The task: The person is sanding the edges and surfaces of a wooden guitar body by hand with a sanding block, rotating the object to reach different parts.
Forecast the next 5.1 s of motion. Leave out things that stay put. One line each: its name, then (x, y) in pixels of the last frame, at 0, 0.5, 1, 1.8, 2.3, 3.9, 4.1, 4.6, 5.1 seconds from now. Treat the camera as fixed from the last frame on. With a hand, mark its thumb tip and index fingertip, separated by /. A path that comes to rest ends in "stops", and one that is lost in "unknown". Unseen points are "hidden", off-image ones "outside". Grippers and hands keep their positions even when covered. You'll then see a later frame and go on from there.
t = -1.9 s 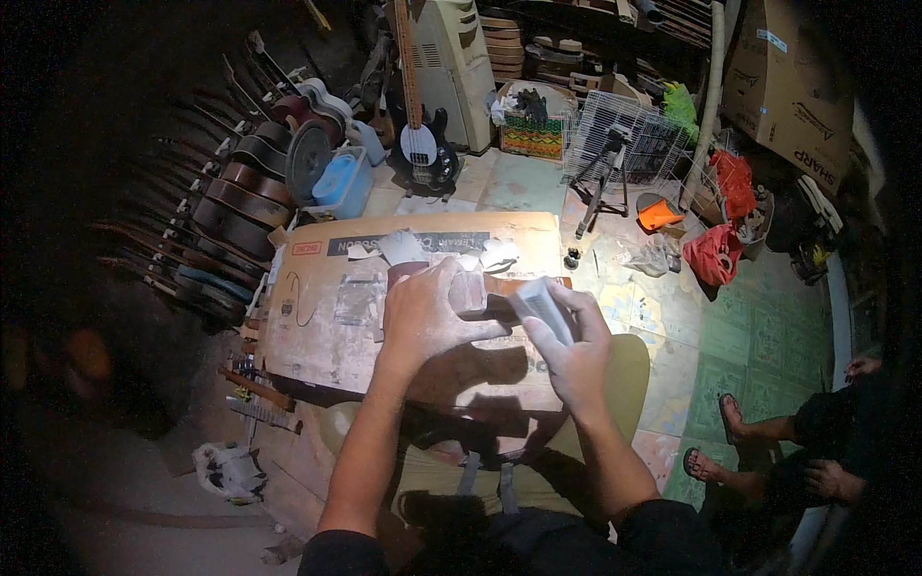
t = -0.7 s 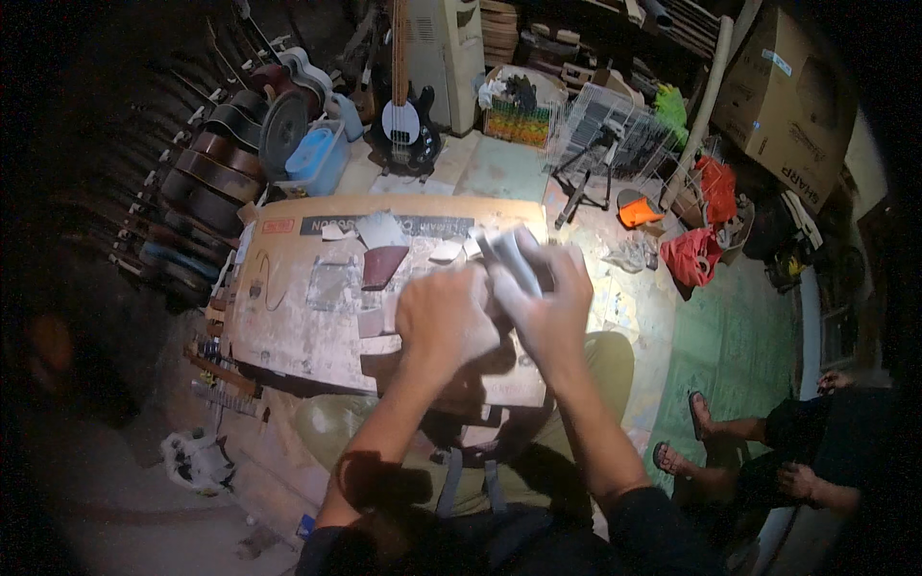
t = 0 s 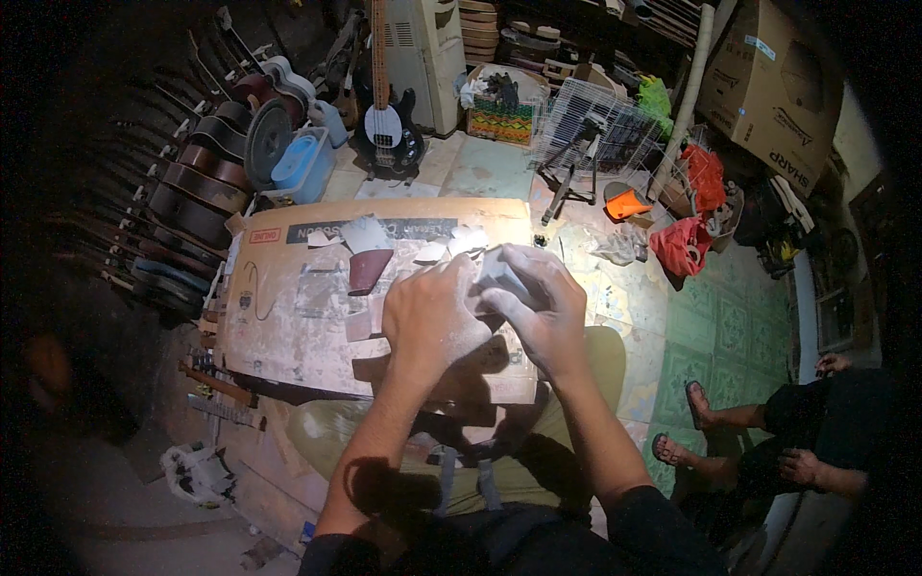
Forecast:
wooden guitar body: (483, 300) (476, 305) (461, 291) (459, 285) (435, 293) (446, 304) (445, 311) (448, 321) (435, 317)
gray sanding block: (504, 274) (490, 271) (486, 299) (472, 246) (541, 361) (478, 298) (474, 306) (473, 320) (463, 322)
left hand: (480, 304)/(463, 279) (471, 299)/(452, 280) (462, 293)/(439, 273) (453, 285)/(435, 270) (393, 261)/(386, 266) (470, 316)/(444, 273) (467, 308)/(441, 273) (471, 319)/(444, 276) (461, 318)/(432, 286)
right hand: (485, 305)/(503, 259) (475, 287)/(494, 253) (458, 313)/(478, 267) (450, 259)/(470, 226) (525, 367)/(537, 342) (480, 311)/(485, 274) (480, 314)/(480, 276) (493, 301)/(488, 269) (481, 289)/(488, 262)

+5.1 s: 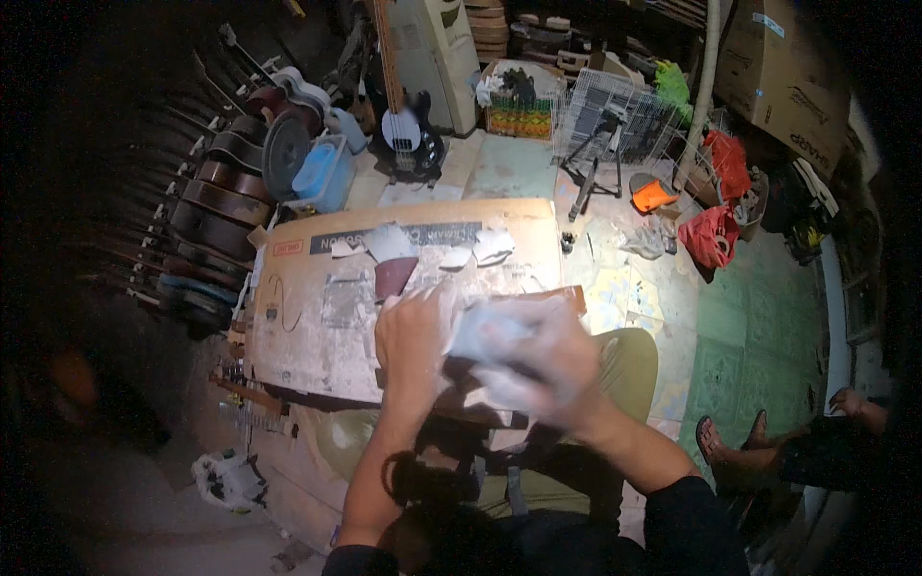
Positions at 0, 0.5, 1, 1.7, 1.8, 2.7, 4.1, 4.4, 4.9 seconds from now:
wooden guitar body: (458, 328) (467, 297) (467, 307) (443, 303) (446, 300) (438, 295) (443, 285) (454, 279) (422, 277)
gray sanding block: (484, 334) (569, 349) (575, 400) (520, 398) (523, 396) (498, 312) (475, 299) (462, 304) (499, 308)
left hand: (485, 328)/(455, 297) (459, 315)/(411, 294) (437, 312)/(409, 306) (383, 275)/(391, 284) (381, 266)/(392, 272) (405, 266)/(405, 282) (413, 269)/(413, 277) (409, 276)/(410, 285) (355, 236)/(358, 248)
right hand: (502, 300)/(507, 272) (554, 360)/(569, 335) (568, 403)/(576, 380) (509, 395)/(521, 386) (511, 392)/(523, 383) (475, 330)/(504, 294) (479, 299)/(502, 281) (469, 307)/(479, 272) (495, 309)/(505, 284)

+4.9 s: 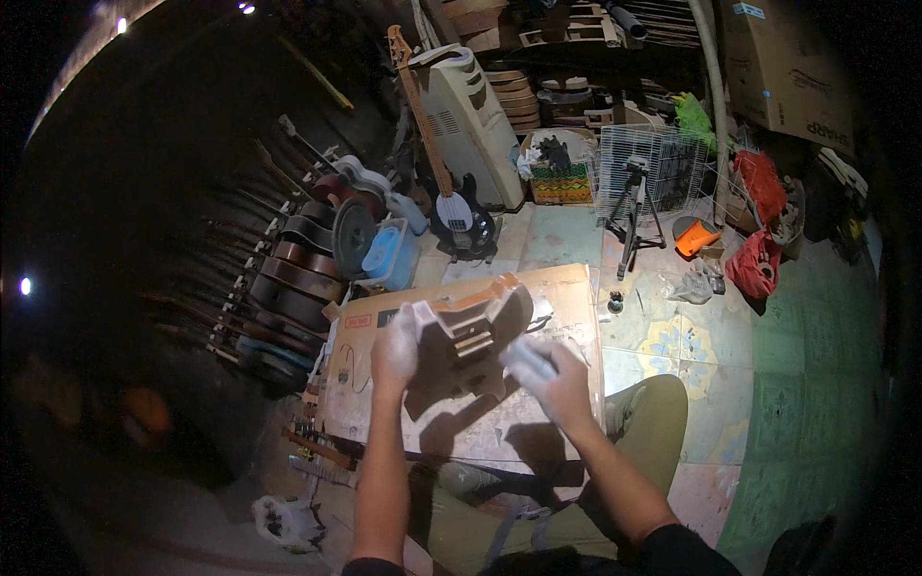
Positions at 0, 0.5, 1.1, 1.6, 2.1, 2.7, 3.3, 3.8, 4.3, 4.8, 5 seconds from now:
wooden guitar body: (464, 340) (453, 328) (455, 321) (456, 322) (459, 329) (470, 365) (497, 445) (501, 456) (478, 452) (465, 445) (467, 442)
gray sanding block: (527, 363) (552, 419) (556, 416) (557, 418) (559, 421) (561, 419) (581, 409) (578, 415) (574, 413) (570, 412) (577, 404)
left hand: (405, 307)/(412, 317) (421, 293)/(401, 281) (434, 291)/(405, 270) (403, 263)/(408, 268) (403, 277)/(417, 276) (400, 344)/(412, 349) (460, 467)/(455, 448) (461, 482)/(454, 471) (429, 463)/(422, 469) (395, 452)/(402, 462) (406, 448)/(407, 455)
right hand: (522, 364)/(533, 342) (543, 418)/(557, 411) (549, 412)/(555, 409) (547, 413)/(553, 412) (552, 414)/(558, 412) (553, 413)/(559, 416) (577, 403)/(579, 403) (573, 407)/(579, 406) (569, 410)/(573, 407) (565, 408)/(569, 406) (577, 401)/(579, 397)

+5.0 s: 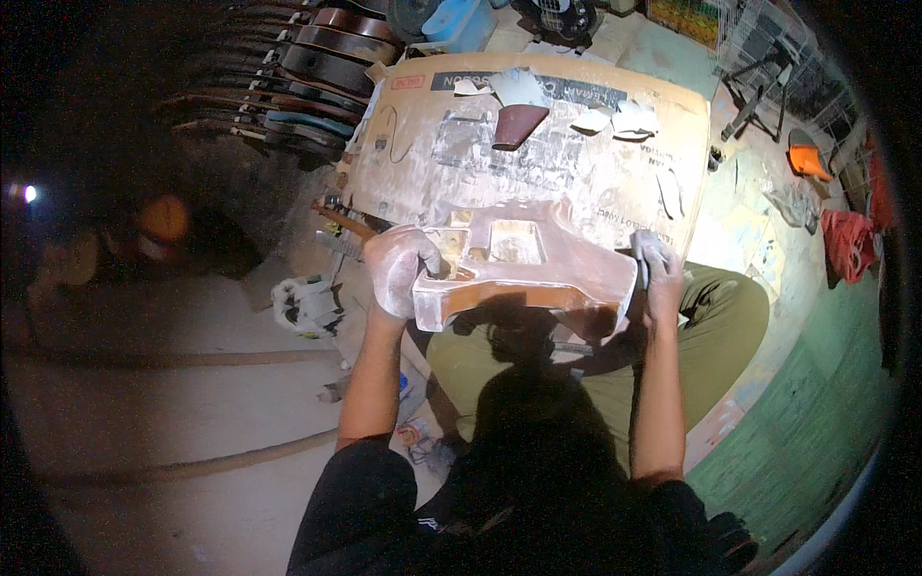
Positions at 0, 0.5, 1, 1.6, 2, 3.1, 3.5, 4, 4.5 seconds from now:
wooden guitar body: (516, 264) (595, 268) (600, 272) (616, 268) (639, 270) (606, 269) (599, 272) (597, 275) (592, 274)
gray sanding block: (645, 251) (711, 313) (654, 301) (693, 314) (671, 336) (675, 303) (652, 332) (642, 341) (631, 341)
left hand: (427, 257)/(428, 263) (611, 327)/(593, 252) (613, 322)/(615, 210) (628, 309)/(632, 211) (637, 289)/(647, 215) (596, 270)/(619, 251) (594, 265)/(613, 257) (598, 264)/(615, 256) (598, 265)/(605, 257)
right hand: (648, 248)/(648, 243) (690, 341)/(730, 299) (641, 342)/(669, 288) (665, 345)/(709, 309) (663, 340)/(702, 326) (659, 328)/(670, 308) (637, 381)/(648, 358) (647, 356)/(669, 305) (635, 360)/(652, 315)

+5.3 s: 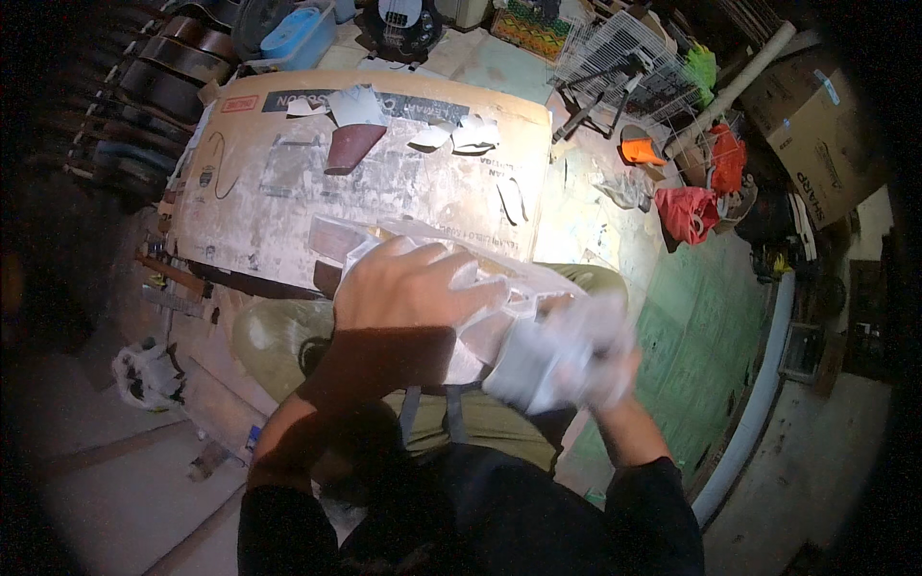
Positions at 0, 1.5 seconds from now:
wooden guitar body: (475, 300) (373, 156)
gray sanding block: (530, 364) (460, 299)
left hand: (482, 293)/(486, 286) (323, 147)/(278, 107)
right hand: (541, 390)/(545, 361) (459, 286)/(464, 282)

